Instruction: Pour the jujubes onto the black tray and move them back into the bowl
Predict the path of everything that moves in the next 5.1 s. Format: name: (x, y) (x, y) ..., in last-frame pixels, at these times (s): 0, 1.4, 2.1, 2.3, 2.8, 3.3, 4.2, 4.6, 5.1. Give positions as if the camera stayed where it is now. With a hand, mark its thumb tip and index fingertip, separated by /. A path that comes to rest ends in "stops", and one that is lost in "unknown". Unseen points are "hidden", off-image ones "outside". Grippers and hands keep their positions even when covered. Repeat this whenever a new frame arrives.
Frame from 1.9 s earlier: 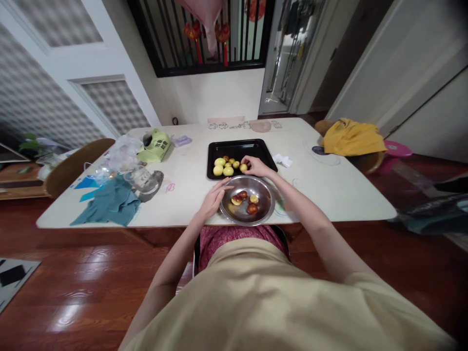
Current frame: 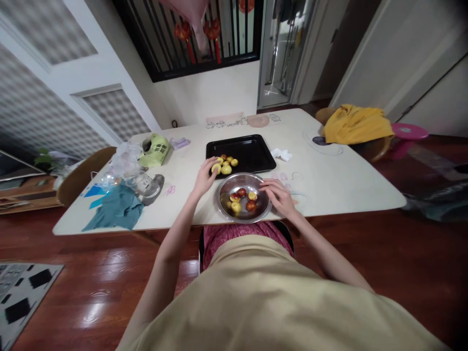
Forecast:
red-brown mottled jujube: (224, 157) (227, 154) (238, 196) (234, 198) hidden hidden hidden hidden hidden
yellow-green jujube: (234, 162) (234, 162) (234, 162) (234, 162) (234, 162) (234, 162) (233, 163) (233, 163) (241, 168)
left hand: (218, 168)/(222, 163) (232, 158)/(232, 151) (251, 203)/(249, 191) (244, 202)/(243, 192) (237, 203)/(241, 202) (238, 205)/(242, 204) (233, 165)/(238, 163) (232, 165)/(238, 164) (241, 172)/(246, 167)
right hand: (266, 190)/(259, 193) (266, 190)/(258, 194) (249, 203)/(240, 193) (246, 203)/(239, 194) (243, 206)/(237, 199) (244, 201)/(240, 198) (263, 201)/(252, 201) stops

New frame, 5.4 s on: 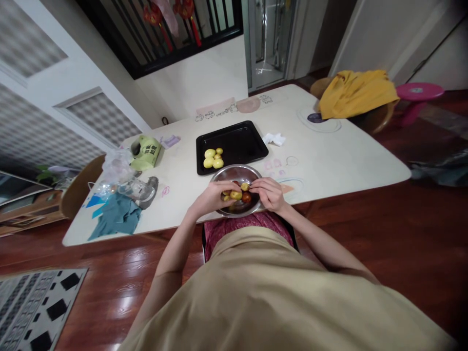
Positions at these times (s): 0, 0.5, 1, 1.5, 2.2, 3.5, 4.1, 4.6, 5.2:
yellow-green jujube: (219, 151) (219, 151) (219, 151) (219, 151) (220, 150) (246, 183) (251, 188) stops
left hand: (237, 199)/(243, 194) (237, 205)/(244, 203) (222, 192)/(227, 188) (215, 189)/(227, 185) (217, 189)/(229, 184) (216, 189)/(228, 186) (215, 189)/(228, 186) (214, 189)/(227, 186) (210, 177)/(218, 172)
right hand: (258, 191)/(248, 194) (258, 192)/(248, 195) (258, 191)/(249, 195) (248, 163)/(244, 167) (224, 154)/(218, 151) (248, 187)/(244, 180) (256, 189)/(244, 188) (253, 180)/(250, 183) (258, 179)/(252, 186)

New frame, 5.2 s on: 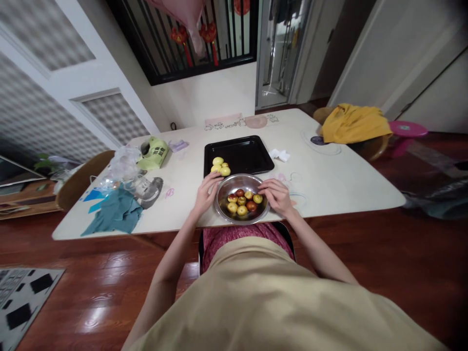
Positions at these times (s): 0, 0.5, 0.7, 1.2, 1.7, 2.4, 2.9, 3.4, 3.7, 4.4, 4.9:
yellow and red jujube: (224, 166) (223, 163) (224, 164) (225, 163) (225, 163) (235, 188) (239, 201) stops
left hand: (217, 183)/(225, 179) (221, 164)/(228, 163) (222, 166)/(228, 164) (225, 165)/(230, 164) (223, 166)/(229, 164) (239, 194)/(241, 184) (243, 208)/(246, 196) (244, 207)/(243, 194) (244, 210)/(245, 197) (238, 221)/(243, 216) (238, 220)/(244, 215)
right hand: (264, 190)/(257, 196) (260, 196)/(254, 198) (262, 195)/(255, 199) (263, 194)/(258, 201) (263, 193)/(259, 200) (259, 202)/(252, 205) (244, 205)/(242, 197) (248, 206)/(235, 201) (247, 210)/(238, 204) (252, 210)/(248, 217) (249, 212)/(243, 218)

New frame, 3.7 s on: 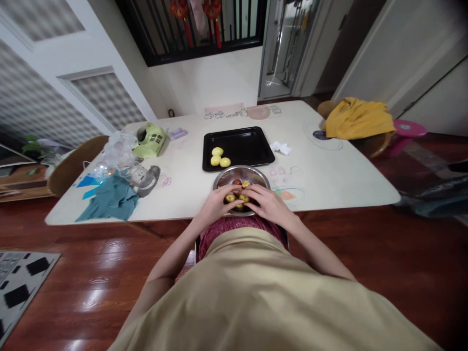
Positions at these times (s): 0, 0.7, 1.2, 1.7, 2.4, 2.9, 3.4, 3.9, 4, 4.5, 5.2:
yellow lemon: (216, 160) (216, 160) (216, 160) (216, 160) (216, 160) (214, 160) (231, 180) (235, 183) stops
left hand: (243, 202)/(244, 189) (235, 212)/(241, 208) (235, 211)/(242, 207) (224, 187)/(228, 180) (219, 162)/(218, 156) (218, 162)/(214, 156) (233, 186)/(233, 176) (236, 189)/(238, 177) (236, 188)/(238, 177) (229, 181)/(231, 174) (220, 184)/(228, 181)
right hand: (246, 202)/(236, 196) (250, 202)/(246, 208) (247, 204)/(241, 210) (261, 178)/(255, 180) (269, 177)/(255, 182) (269, 178)/(256, 183) (269, 178)/(256, 184) (269, 178)/(256, 184) (269, 178)/(256, 184) (269, 178)/(256, 184) (230, 157)/(225, 152)

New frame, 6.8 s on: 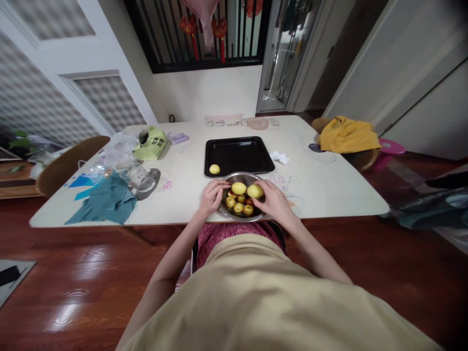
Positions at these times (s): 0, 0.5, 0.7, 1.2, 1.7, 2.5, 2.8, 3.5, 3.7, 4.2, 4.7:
yellow lemon: (214, 169) (214, 169) (214, 169) (214, 169) (213, 169) (227, 187) (238, 199) stops
left hand: (222, 190)/(230, 188) (222, 190)/(230, 189) (221, 190)/(230, 189) (216, 180)/(220, 176) (216, 171)/(218, 165) (234, 192)/(230, 180) (244, 204)/(242, 192) (241, 199)/(236, 189) (225, 186)/(225, 183) (217, 185)/(224, 183) (218, 186)/(225, 184)
right hand: (253, 197)/(251, 186) (250, 200)/(245, 187) (249, 200)/(246, 186) (270, 185)/(261, 184) (273, 182)/(263, 183) (271, 184)/(261, 187) (271, 184)/(260, 187) (271, 184)/(260, 188) (271, 185)/(260, 189) (270, 185)/(259, 189) (266, 182)/(261, 183)

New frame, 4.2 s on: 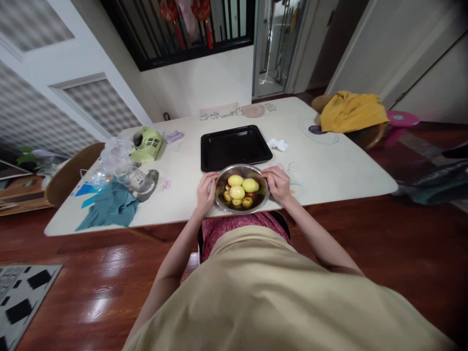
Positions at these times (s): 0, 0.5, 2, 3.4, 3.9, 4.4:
stainless steel bowl: (241, 188) (242, 188) (236, 141) (239, 137) (247, 134) (254, 130)
left hand: (214, 180)/(221, 177) (215, 182)/(222, 178) (219, 181)/(214, 165) (232, 154)/(231, 145) (234, 156)/(232, 147) (231, 155)/(227, 145)
right hand: (268, 175)/(258, 180) (264, 173)/(259, 174) (246, 135)/(247, 137) (243, 127)/(244, 129) (248, 125)/(249, 123) (256, 117)/(260, 113)

